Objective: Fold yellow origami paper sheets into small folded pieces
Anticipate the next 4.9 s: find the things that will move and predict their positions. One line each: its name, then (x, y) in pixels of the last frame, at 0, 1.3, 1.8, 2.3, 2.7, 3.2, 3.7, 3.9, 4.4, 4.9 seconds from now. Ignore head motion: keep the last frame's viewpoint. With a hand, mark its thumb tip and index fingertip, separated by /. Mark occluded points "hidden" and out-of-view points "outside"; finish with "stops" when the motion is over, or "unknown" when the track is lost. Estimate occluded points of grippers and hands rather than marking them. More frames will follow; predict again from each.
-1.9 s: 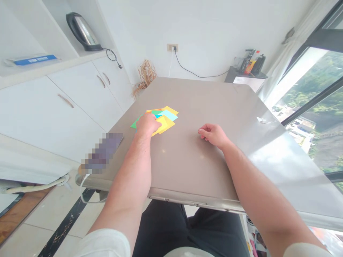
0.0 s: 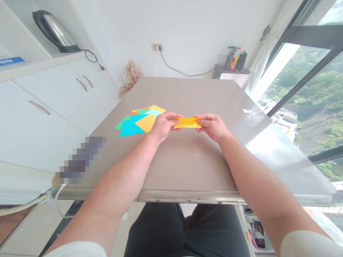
yellow origami paper sheet: (188, 123) (190, 130) (190, 129) (190, 130) (190, 130) (190, 130) (188, 131) (187, 131) (187, 131) (185, 127)
left hand: (182, 120)/(181, 118) (189, 123)/(186, 122) (189, 124)/(186, 123) (188, 124)/(185, 123) (188, 124)/(185, 123) (188, 124)/(184, 124) (187, 123)/(184, 125) (187, 124)/(183, 125) (186, 123)/(183, 124) (183, 121)/(180, 121)
right hand: (197, 121)/(194, 119) (191, 122)/(193, 123) (190, 124)/(194, 124) (190, 124)/(193, 123) (191, 124)/(193, 124) (190, 123)/(194, 125) (193, 118)/(193, 124) (193, 119)/(193, 124) (190, 121)/(194, 126) (186, 126)/(188, 128)

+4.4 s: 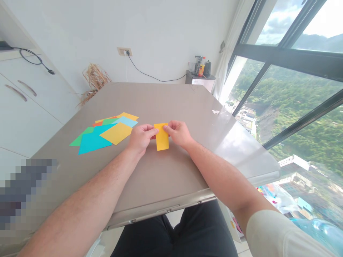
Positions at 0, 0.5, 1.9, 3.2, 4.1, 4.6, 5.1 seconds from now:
left hand: (159, 130)/(156, 131) (156, 128)/(153, 129) (151, 125)/(151, 122) (154, 131)/(152, 133) (160, 145)/(166, 143) (161, 145)/(168, 143) (160, 145)/(168, 140)
right hand: (163, 127)/(168, 132) (159, 132)/(162, 135) (166, 136)/(167, 138) (170, 132)/(173, 134) (170, 138)/(169, 138) (171, 140)/(166, 143) (174, 140)/(166, 143)

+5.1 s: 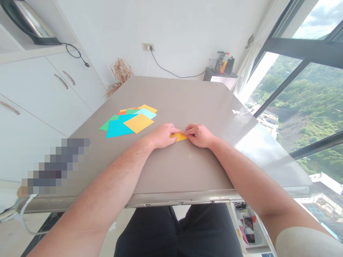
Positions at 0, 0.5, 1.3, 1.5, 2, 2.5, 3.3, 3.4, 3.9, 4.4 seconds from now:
left hand: (176, 138)/(184, 134) (176, 138)/(184, 136) (175, 138)/(183, 136) (175, 137)/(182, 137) (177, 136)/(182, 138) (177, 136)/(182, 139) (177, 137)/(182, 139) (176, 137)/(182, 139) (177, 136)/(184, 136) (177, 136)/(178, 138)
right hand: (189, 135)/(181, 137) (189, 135)/(182, 138) (188, 135)/(182, 138) (188, 135)/(182, 139) (188, 136)/(183, 140) (196, 136)/(186, 140) (192, 137)/(187, 141) (193, 138)/(190, 143) (193, 137)/(192, 142) (192, 133)/(185, 133)

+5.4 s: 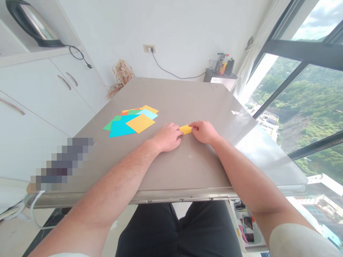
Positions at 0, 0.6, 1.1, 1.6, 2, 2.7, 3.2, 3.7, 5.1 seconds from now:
right hand: (194, 128)/(189, 127) (194, 133)/(189, 119) (196, 135)/(187, 123) (197, 133)/(185, 128) (195, 130)/(189, 130) (190, 128)/(190, 131) (188, 129)/(189, 130) (188, 130)/(189, 131) (190, 130)/(191, 126)

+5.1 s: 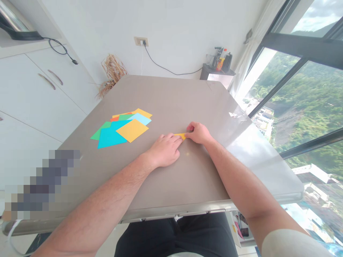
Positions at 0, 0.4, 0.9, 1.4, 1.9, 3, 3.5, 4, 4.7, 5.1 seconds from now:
left hand: (176, 149)/(183, 144) (176, 149)/(184, 143) (175, 149)/(182, 139) (175, 149)/(182, 138) (175, 149)/(181, 137) (173, 140)/(170, 135) (176, 136)/(171, 132) (174, 134)/(173, 123) (173, 133)/(173, 127) (175, 134)/(174, 129)
right hand: (187, 135)/(188, 131) (188, 133)/(188, 133) (183, 138)/(187, 136) (182, 137)/(187, 135) (189, 131)/(188, 132) (181, 140)/(182, 136) (181, 135)/(185, 134) (182, 133)/(178, 128) (182, 133)/(178, 129) (184, 135)/(177, 131)

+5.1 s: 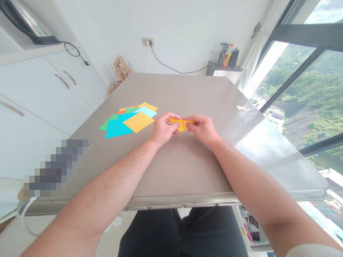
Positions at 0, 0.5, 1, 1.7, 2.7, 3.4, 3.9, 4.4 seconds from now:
right hand: (190, 125)/(183, 122) (188, 125)/(189, 124) (187, 122)/(187, 121) (190, 123)/(188, 121) (186, 123)/(184, 122) (189, 123)/(186, 123) (190, 123)/(191, 122) (185, 119)/(189, 124)

